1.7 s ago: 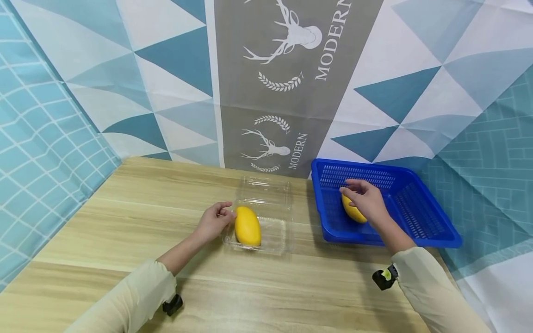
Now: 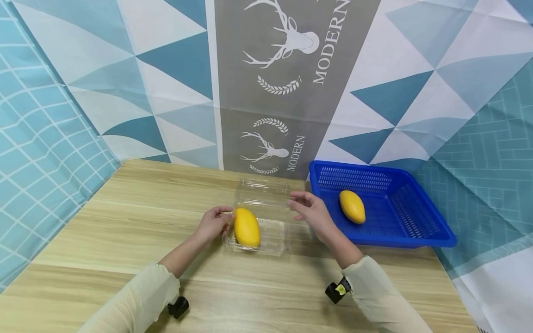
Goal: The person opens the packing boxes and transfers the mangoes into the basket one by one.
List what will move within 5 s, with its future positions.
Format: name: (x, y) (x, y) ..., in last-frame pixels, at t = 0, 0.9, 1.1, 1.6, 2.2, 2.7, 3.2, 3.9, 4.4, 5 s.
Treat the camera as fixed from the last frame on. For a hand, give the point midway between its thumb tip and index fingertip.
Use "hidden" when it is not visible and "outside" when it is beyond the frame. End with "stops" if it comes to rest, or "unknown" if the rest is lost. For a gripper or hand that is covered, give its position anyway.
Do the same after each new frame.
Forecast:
yellow mango: (247, 228) (247, 228) (247, 228) (247, 228) (247, 228) (247, 228) (248, 228) (248, 228) (251, 225) (260, 220)
right hand: (284, 199) (261, 212) (259, 213) (255, 215) (246, 217) (242, 220) (238, 220) (236, 222) (240, 219) (250, 214)

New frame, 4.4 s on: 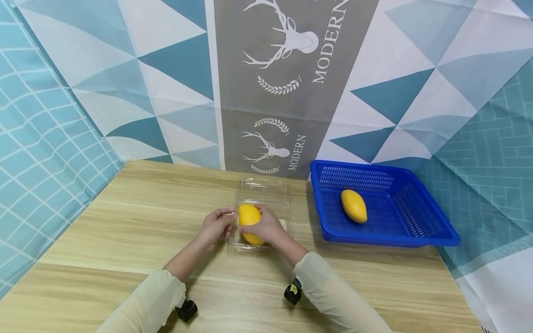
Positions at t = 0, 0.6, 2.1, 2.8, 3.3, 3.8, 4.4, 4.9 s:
yellow mango: (252, 225) (261, 219) (281, 206) (290, 203) (298, 199) (306, 196) (325, 191) (344, 192)
right hand: (242, 218) (251, 213) (271, 199) (279, 194) (289, 190) (297, 187) (317, 183) (337, 184)

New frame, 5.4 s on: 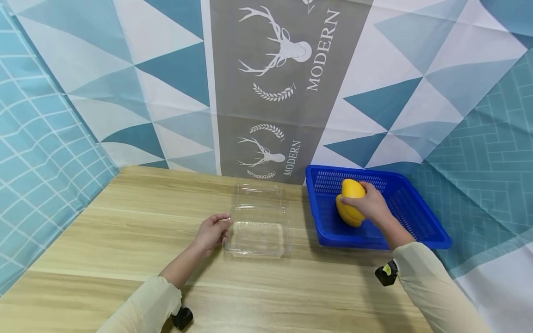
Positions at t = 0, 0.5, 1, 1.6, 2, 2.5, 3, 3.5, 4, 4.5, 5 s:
yellow mango: (355, 199) (367, 202) (376, 205) (380, 209) (378, 210) stops
right hand: (350, 191) (361, 194) (371, 197) (377, 203) (376, 205) stops

